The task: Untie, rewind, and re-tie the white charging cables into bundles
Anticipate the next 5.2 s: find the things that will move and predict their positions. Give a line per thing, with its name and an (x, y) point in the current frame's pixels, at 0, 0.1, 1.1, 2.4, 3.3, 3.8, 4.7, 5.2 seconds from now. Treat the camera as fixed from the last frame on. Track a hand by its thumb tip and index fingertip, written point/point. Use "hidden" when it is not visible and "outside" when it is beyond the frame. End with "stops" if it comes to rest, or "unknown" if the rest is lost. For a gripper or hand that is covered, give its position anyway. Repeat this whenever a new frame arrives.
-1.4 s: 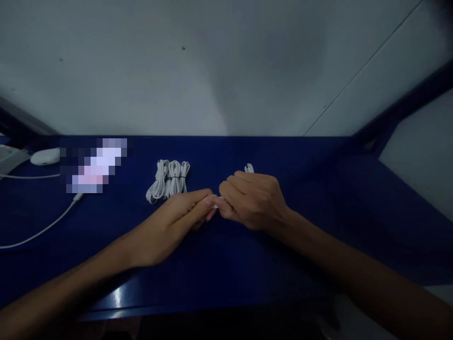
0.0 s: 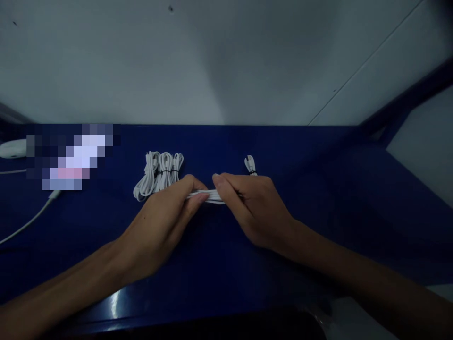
white charging cable: (214, 196) (214, 198) (216, 210) (216, 230) (202, 185) (182, 165) (178, 164) (194, 181)
left hand: (206, 193)/(208, 206) (209, 194)/(209, 211) (222, 213)/(218, 240) (226, 216)/(211, 255) (201, 190)/(189, 221) (185, 169)/(171, 203) (182, 169)/(175, 200) (194, 186)/(184, 216)
right hand: (213, 181)/(234, 209) (214, 181)/(236, 213) (214, 187)/(229, 215) (214, 203)/(229, 218) (238, 155)/(236, 174) (225, 185)/(230, 187) (219, 174)/(220, 186) (215, 181)/(217, 193)

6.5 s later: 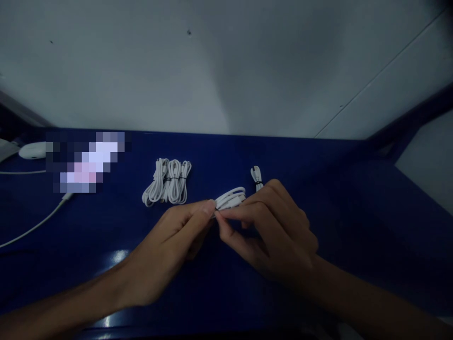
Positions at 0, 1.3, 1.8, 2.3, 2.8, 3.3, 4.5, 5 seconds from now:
white charging cable: (219, 204) (219, 213) (210, 202) (211, 202) (204, 213) (212, 207) (217, 207) (216, 198)
black twist tie: (216, 209) (213, 217) (209, 205) (208, 210) (207, 214) (212, 201) hidden hidden
left hand: (215, 205)/(197, 240) (214, 201)/(181, 242) (202, 194)/(201, 234) (216, 214)/(220, 204) (216, 199)/(199, 225) (196, 199)/(227, 181) (205, 205)/(229, 199) (220, 207)/(217, 207)
right hand: (222, 205)/(225, 223) (208, 223)/(234, 226) (212, 223)/(204, 212) (208, 218)/(210, 226) (211, 213)/(223, 232) (217, 204)/(224, 220) (223, 198)/(227, 216) (222, 201)/(230, 219)

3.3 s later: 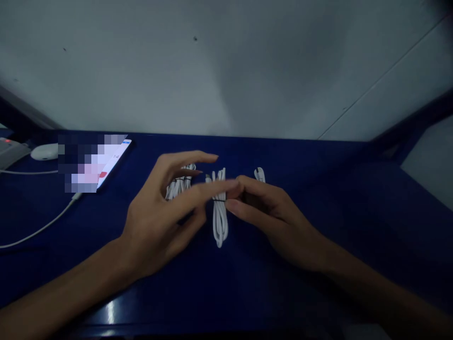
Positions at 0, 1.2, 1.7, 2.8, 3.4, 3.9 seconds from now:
white charging cable: (219, 206) (225, 206) (223, 197) (231, 197) (238, 219) (241, 220)
left hand: (203, 198)/(235, 181) (213, 204)/(237, 198) (227, 206)/(224, 207) (222, 208)/(229, 194) (214, 218)/(246, 211) (217, 220)/(240, 214)
right hand: (225, 203)/(232, 219) (230, 198)/(234, 215) (229, 201)/(237, 218) (233, 186)/(241, 211) (230, 204)/(233, 208) (230, 204)/(233, 208)

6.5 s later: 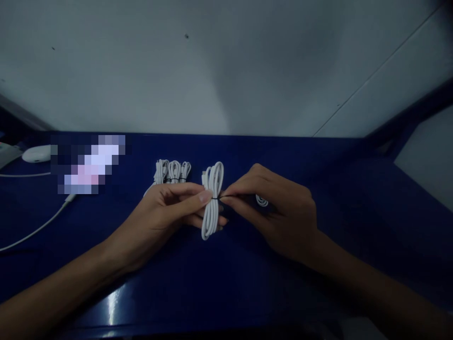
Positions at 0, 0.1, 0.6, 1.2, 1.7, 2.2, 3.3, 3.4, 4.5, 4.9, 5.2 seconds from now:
white charging cable: (212, 199) (211, 198) (212, 194) (213, 195) (214, 197) (213, 195) (218, 198) (217, 199) (222, 205) (230, 226) (233, 239)
black twist tie: (215, 198) (215, 198) (220, 197) (217, 200) (216, 203) (215, 197) (220, 203) (220, 202) (222, 200) (224, 215) (228, 228)
left hand: (214, 192)/(224, 200) (213, 194)/(221, 195) (214, 201)/(221, 192) (215, 203)/(216, 204) (218, 206)/(216, 204) (219, 208)/(214, 203) (217, 212)/(228, 189) (216, 211)/(227, 184) (217, 207)/(209, 192) (214, 221)/(225, 194) (222, 235)/(235, 216)
right hand: (223, 202)/(221, 208) (223, 200)/(223, 203) (225, 193)/(227, 209) (221, 206)/(223, 207) (217, 204)/(225, 207) (221, 202)/(221, 203) (222, 200)/(227, 200) (221, 199)/(223, 196) (221, 197)/(215, 214) (225, 211)/(220, 235) (231, 223)/(218, 241)

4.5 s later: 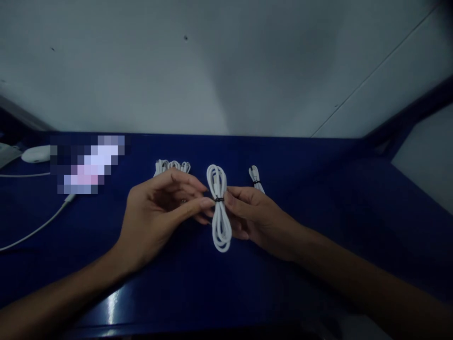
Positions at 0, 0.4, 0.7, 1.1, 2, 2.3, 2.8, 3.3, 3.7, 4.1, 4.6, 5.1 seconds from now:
white charging cable: (219, 205) (227, 225) (230, 237) (235, 234) (223, 206) (220, 204) (220, 206) (220, 210) (223, 206) (223, 206) stops
black twist tie: (219, 199) (221, 214) (225, 227) hidden hidden hidden hidden hidden hidden hidden hidden (219, 205)
left hand: (215, 206)/(207, 192) (211, 220)/(222, 193) (219, 234)/(231, 215) (220, 229)/(230, 216) (206, 212)/(220, 198) (207, 209)/(216, 197) (214, 209)/(217, 198) (212, 209)/(217, 200) (208, 209)/(221, 192) (206, 208)/(224, 193) (208, 207)/(218, 199) (211, 212)/(223, 200)
right hand: (219, 196)/(214, 213) (222, 211)/(218, 234) (228, 222)/(215, 240) (220, 218)/(208, 241) (225, 191)/(238, 229) (221, 191)/(239, 226) (220, 192)/(239, 227) (220, 198)/(242, 230) (222, 195)/(244, 226) (227, 200)/(246, 225) (220, 191)/(229, 228) (224, 191)/(241, 225)

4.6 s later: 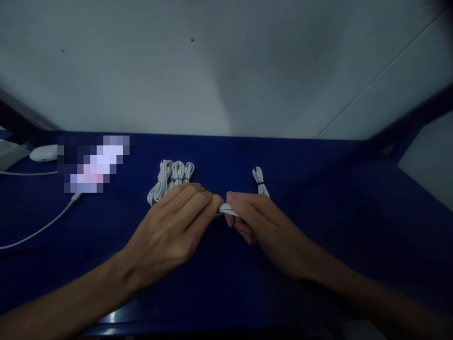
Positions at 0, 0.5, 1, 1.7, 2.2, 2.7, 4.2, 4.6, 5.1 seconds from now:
white charging cable: (224, 209) (224, 208) (223, 210) (221, 205) (221, 204) (220, 203) (218, 197) (222, 206) (228, 211)
left hand: (214, 210)/(223, 201) (216, 213)/(228, 202) (219, 215)/(228, 207) (230, 213)/(231, 202) (230, 212)/(230, 200) (228, 215)/(225, 188) (225, 207)/(225, 177) (223, 216)/(232, 187) (226, 220)/(233, 207)
right hand: (226, 193)/(234, 230) (229, 194)/(246, 228) (228, 197)/(247, 230) (227, 198)/(242, 229) (227, 200)/(241, 227) (227, 202)/(240, 229) (227, 201)/(232, 192) (226, 196)/(227, 201) (234, 188)/(247, 222)

